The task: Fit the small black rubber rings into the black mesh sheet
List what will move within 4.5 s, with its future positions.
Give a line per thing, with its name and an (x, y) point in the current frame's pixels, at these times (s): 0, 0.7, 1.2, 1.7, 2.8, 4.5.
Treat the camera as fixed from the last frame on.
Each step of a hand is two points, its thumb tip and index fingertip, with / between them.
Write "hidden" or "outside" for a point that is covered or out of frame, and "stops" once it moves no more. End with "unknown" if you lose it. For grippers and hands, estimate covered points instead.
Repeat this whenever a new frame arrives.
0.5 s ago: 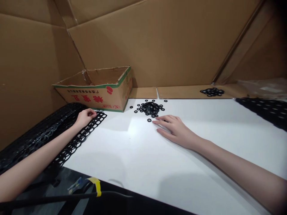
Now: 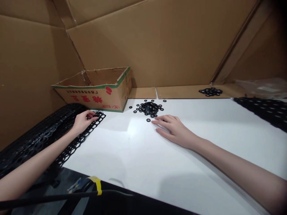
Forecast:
black rubber sheet filled with rings: hidden hidden hidden hidden outside (135, 141)
black mesh sheet with empty holes: (78, 138) (77, 139) (76, 139) (76, 139) (81, 128) (81, 128)
left hand: (97, 117)/(95, 115) (95, 115)/(97, 116) (94, 116)/(95, 114) (96, 116)/(92, 117) (126, 108)/(127, 109) unknown
right hand: (157, 130)/(152, 123) (158, 129)/(152, 124) (158, 129)/(152, 124) (156, 132)/(148, 126) (259, 111)/(266, 108) (154, 156)/(154, 144)

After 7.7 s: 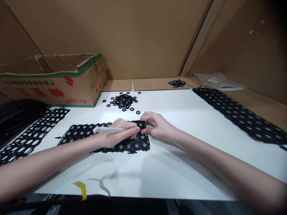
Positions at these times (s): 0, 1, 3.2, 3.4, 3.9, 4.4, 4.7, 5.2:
white pen-like stick tool: (114, 130) (111, 133) (117, 137) (117, 137) (115, 136) (115, 135) (115, 139) (109, 118)
left hand: (138, 128)/(129, 140) (140, 133)/(130, 146) (144, 143)/(131, 155) (143, 143)/(130, 155) (143, 143)/(129, 154) (144, 141)/(129, 154) (143, 144)/(131, 155) (132, 117)/(123, 129)
right hand: (142, 131)/(145, 129) (144, 141)/(144, 130) (117, 141)/(128, 154) (117, 142)/(133, 153) unknown

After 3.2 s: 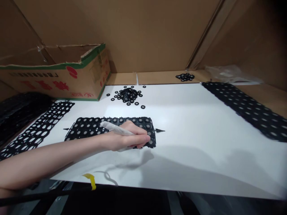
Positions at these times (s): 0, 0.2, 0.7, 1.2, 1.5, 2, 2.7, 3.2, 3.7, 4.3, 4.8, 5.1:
white pen-like stick tool: (122, 131) (122, 130) (121, 130) (120, 128) (120, 132) (114, 111) (117, 117) (112, 120) (117, 121) (113, 123) stops
left hand: (150, 137)/(136, 148) (150, 138)/(136, 148) (150, 137)/(135, 148) (150, 136)/(135, 148) (149, 138)/(136, 149) (137, 111)/(128, 123) (140, 116)/(130, 127) (139, 119)/(129, 132) (143, 122)/(132, 133) (141, 124)/(131, 137) stops

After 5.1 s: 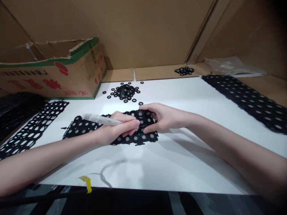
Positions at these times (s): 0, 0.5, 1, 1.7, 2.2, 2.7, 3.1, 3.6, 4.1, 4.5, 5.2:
white pen-like stick tool: (109, 121) (113, 123) (104, 126) (109, 129) (113, 130) (110, 122) (111, 103) (112, 99) (110, 102) (111, 102) (107, 102)
black rubber sheet filled with rings: (111, 128) (111, 128) (112, 127) (112, 126) (112, 127) (112, 126) (119, 126) (122, 125) stops
left hand: (139, 121)/(128, 137) (142, 126)/(130, 139) (138, 123)/(127, 139) (142, 128)/(130, 142) (146, 135)/(130, 146) (141, 123)/(135, 137) (137, 102)/(135, 105) (137, 97)/(132, 111) (138, 101)/(133, 113) (139, 103)/(132, 114) (136, 99)/(131, 112)
right hand: (143, 133)/(144, 120) (143, 133)/(140, 120) (144, 136)/(144, 117) (146, 138)/(143, 119) (146, 139)/(142, 121) (146, 137)/(140, 117) (145, 116)/(148, 112) (143, 109)/(141, 109) (146, 110)/(141, 110) (145, 110)/(141, 110) (141, 111)/(143, 109)

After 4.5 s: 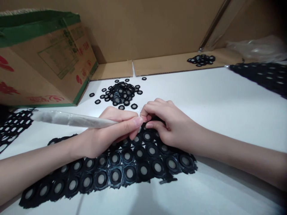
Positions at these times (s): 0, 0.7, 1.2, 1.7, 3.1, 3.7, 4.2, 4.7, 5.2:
white pen-like stick tool: (87, 122) (76, 123) (81, 144) (73, 145) (92, 109) (89, 89) (88, 104) (87, 97) (77, 98)
left hand: (142, 118)/(129, 141) (135, 112)/(127, 136) (144, 129)/(129, 144) (144, 136)/(126, 142) (141, 122)/(136, 115) (144, 114)/(141, 119) (144, 121)/(145, 126) (141, 116)/(141, 120) (138, 118)/(140, 122)
right hand: (152, 123)/(144, 125) (145, 128)/(148, 125) (146, 128)/(152, 126) (143, 125)/(145, 124) (140, 125)/(146, 123) (140, 126)/(148, 125) (139, 128)/(148, 125) (142, 126)/(152, 127) (142, 126)/(150, 127)

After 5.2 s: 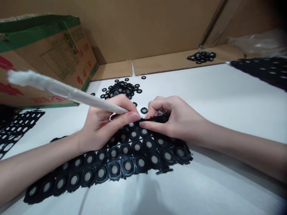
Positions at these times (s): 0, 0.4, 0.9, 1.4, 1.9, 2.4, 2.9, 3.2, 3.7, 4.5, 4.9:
white pen-like stick tool: (77, 96) (74, 104) (85, 89) (85, 87) (83, 89) (88, 88) (99, 87) (101, 87) (82, 86) (79, 99) (84, 108)
left hand: (136, 114)/(138, 119) (138, 117)/(142, 123) (138, 111)/(137, 118) (137, 111)/(137, 119) (136, 112)/(136, 119) (137, 111)/(136, 121) (135, 107)/(131, 118) (138, 110)/(133, 121) (132, 106)/(132, 114) (143, 117)/(145, 119) (143, 127)/(141, 128)
right hand: (141, 124)/(149, 125) (141, 125)/(148, 124) (141, 124)/(150, 125) (141, 124)/(149, 124) (140, 124)/(149, 124) (140, 124)/(148, 124) (140, 124)/(148, 124) (140, 124)/(149, 123) (145, 120)/(143, 119) (150, 118)/(152, 120) (146, 119)/(154, 120)

